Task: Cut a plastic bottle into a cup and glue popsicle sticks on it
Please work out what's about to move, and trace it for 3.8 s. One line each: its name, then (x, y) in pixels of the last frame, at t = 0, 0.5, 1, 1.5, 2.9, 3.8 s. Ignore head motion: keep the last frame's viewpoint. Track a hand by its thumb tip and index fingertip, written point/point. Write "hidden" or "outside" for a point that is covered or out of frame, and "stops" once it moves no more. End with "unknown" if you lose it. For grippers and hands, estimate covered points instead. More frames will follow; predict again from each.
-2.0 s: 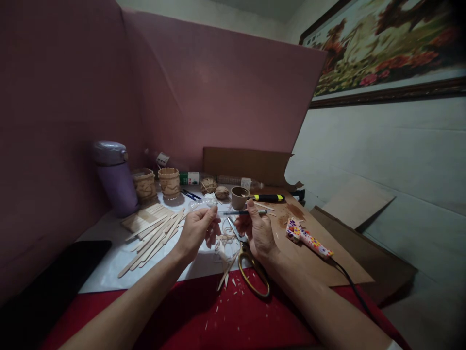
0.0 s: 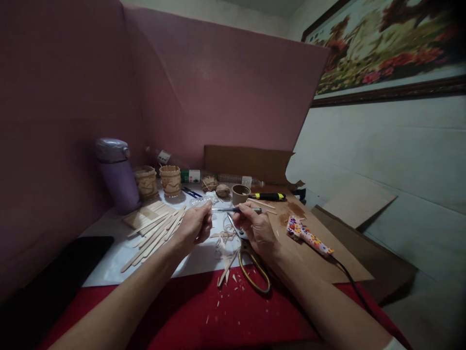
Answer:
dark pen: (234, 210) (224, 205) (178, 196) hidden (181, 193) (181, 193)
clear plastic bottle cup: hidden hidden (202, 213) (202, 212) (212, 204) (216, 208)
floral hot glue gun: (306, 235) (306, 235) (306, 235) (306, 235) (300, 228) (326, 207)
left hand: (216, 198)/(209, 219) (217, 208)/(210, 215) (177, 195)/(179, 195) (201, 211)/(199, 196) (209, 201)/(217, 197) (212, 201)/(220, 201)
right hand: (239, 204)/(241, 211) (258, 190)/(255, 199) (252, 194)/(249, 203) (250, 195)/(246, 206) (292, 232)/(285, 219) (315, 214)/(322, 222)

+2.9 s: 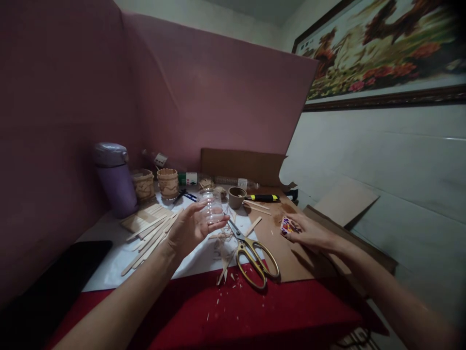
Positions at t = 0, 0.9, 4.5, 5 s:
clear plastic bottle cup: (211, 207) (215, 211) (220, 213) (219, 213)
floral hot glue gun: (293, 227) (315, 208) (258, 200) (259, 200)
left hand: (208, 204)/(215, 200) (211, 204)/(218, 204) (214, 201)/(221, 207) (213, 200)/(222, 207)
right hand: (285, 232)/(279, 219) (305, 215)/(312, 222) (245, 214)/(260, 228) (244, 216)/(258, 226)

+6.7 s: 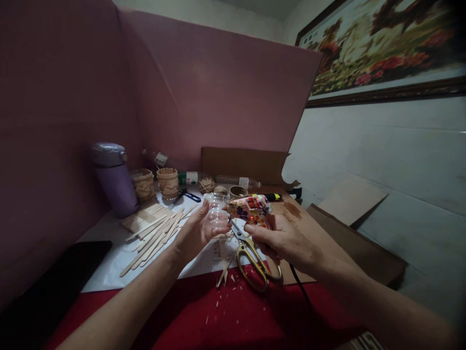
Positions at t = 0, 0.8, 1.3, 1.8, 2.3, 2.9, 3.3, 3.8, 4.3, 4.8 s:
floral hot glue gun: (252, 208) (250, 212) (249, 216) (248, 218) (247, 219) (247, 219) (246, 219) (246, 218) (247, 216) (248, 214)
right hand: (243, 225)/(250, 232) (241, 229)/(252, 241) (239, 235)/(248, 244) (239, 235)/(242, 241) (239, 236)/(243, 245) (239, 237)/(247, 246) (239, 235)/(244, 245) (238, 234)/(242, 243) (239, 232)/(249, 243) (240, 229)/(245, 236)

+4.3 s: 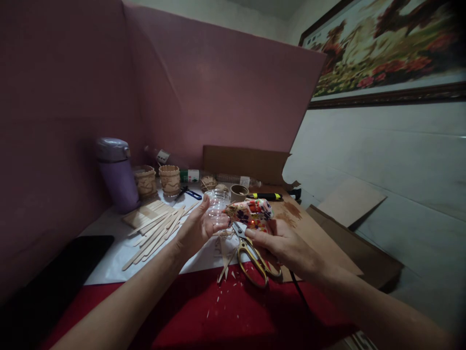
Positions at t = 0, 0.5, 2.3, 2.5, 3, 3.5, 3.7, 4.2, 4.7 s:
clear plastic bottle cup: (219, 207) (219, 207) (194, 192) (179, 184) (166, 182) (190, 191) (209, 205) (211, 208) (215, 210)
floral hot glue gun: (253, 211) (254, 209) (285, 225) (283, 226) (287, 226) stops
wooden popsicle stick: hidden hidden hidden (197, 217) (186, 221) (222, 189) (227, 189) (225, 195) (223, 201)
left hand: (212, 194)/(225, 202) (212, 194)/(224, 203) (184, 182)/(199, 184) (163, 175)/(185, 176) (148, 173)/(173, 173) (179, 182)/(196, 185) (202, 191)/(216, 194) (206, 196)/(221, 199) (209, 198)/(218, 202)
right hand: (242, 229)/(251, 240) (243, 226)/(247, 233) (286, 226)/(285, 224) (281, 224)/(280, 222) (198, 220)/(195, 222) (219, 184)/(222, 169) (226, 178)/(232, 165) (224, 180)/(229, 176) (223, 184)/(227, 180)

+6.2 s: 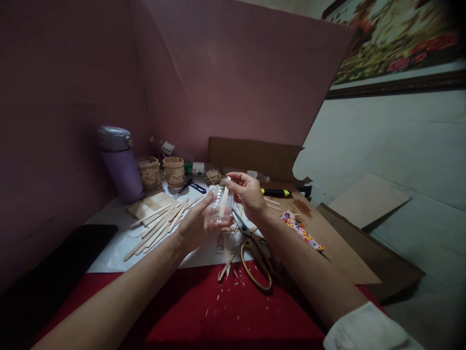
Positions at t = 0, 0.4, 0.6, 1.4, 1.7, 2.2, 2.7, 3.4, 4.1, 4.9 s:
clear plastic bottle cup: (220, 205) (221, 205) (221, 205) (221, 205) (219, 205) (213, 200) (207, 195) (209, 203) (213, 206) (213, 208)
wooden popsicle stick: (224, 198) (225, 198) (225, 198) (226, 198) (223, 195) (216, 191) (215, 183) (220, 199) (224, 207) (224, 208)
left hand: (216, 193)/(224, 199) (217, 193)/(224, 199) (217, 192)/(224, 198) (216, 193)/(224, 199) (212, 192)/(224, 197) (205, 189)/(218, 194) (208, 185)/(208, 186) (215, 208)/(206, 188) (220, 211)/(211, 190) (221, 211)/(213, 192)
right hand: (224, 180)/(227, 176) (223, 180)/(227, 177) (223, 180)/(227, 177) (223, 179)/(227, 177) (226, 177)/(227, 175) (210, 193)/(221, 175) (209, 194)/(216, 175) (234, 180)/(230, 186) (221, 192)/(214, 187) (222, 192)/(216, 184)

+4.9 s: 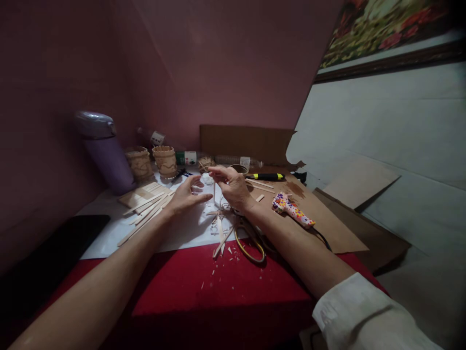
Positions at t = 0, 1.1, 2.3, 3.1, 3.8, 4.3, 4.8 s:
clear plastic bottle cup: (205, 193) (212, 194) (215, 195) (219, 197) (220, 191) (220, 193) (212, 195)
wooden popsicle stick: (214, 190) (210, 181) (212, 180) (212, 181) (216, 180) (215, 180) (212, 183)
left hand: (213, 194)/(204, 178) (210, 178)/(218, 179) (216, 187)/(218, 177) (214, 189)/(226, 186) (220, 187)/(222, 179) (212, 183)/(217, 176) (221, 187)/(221, 179)
right hand: (213, 176)/(205, 168) (217, 175)/(220, 181) (219, 175)/(220, 181) (218, 175)/(221, 181) (223, 174)/(229, 181) (222, 171)/(226, 176) (221, 174)/(221, 180)

